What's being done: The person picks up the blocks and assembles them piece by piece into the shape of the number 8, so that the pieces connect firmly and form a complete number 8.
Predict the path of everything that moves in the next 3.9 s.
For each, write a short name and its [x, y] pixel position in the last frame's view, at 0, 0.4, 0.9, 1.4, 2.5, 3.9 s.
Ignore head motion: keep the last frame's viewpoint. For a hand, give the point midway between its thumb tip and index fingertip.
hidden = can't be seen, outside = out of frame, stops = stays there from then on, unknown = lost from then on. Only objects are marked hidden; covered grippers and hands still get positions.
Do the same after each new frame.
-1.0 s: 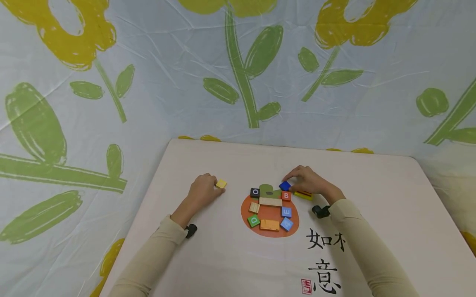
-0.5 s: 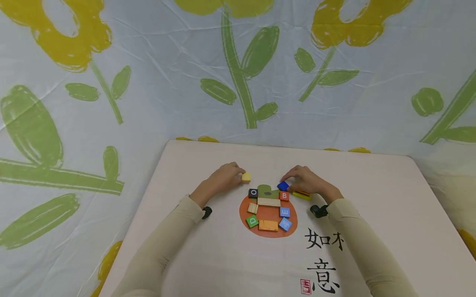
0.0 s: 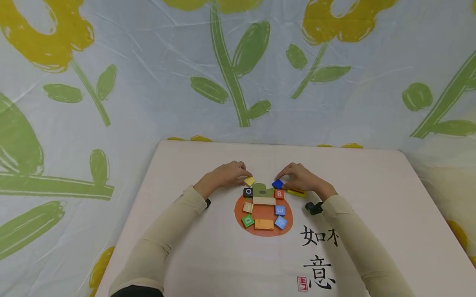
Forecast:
yellow rectangular block with red stripes: [297, 192] [297, 192] [297, 192] [297, 192] [297, 190] [266, 177]
right hand: [281, 185] [281, 185] [281, 185] [289, 179] [304, 193] [273, 179]

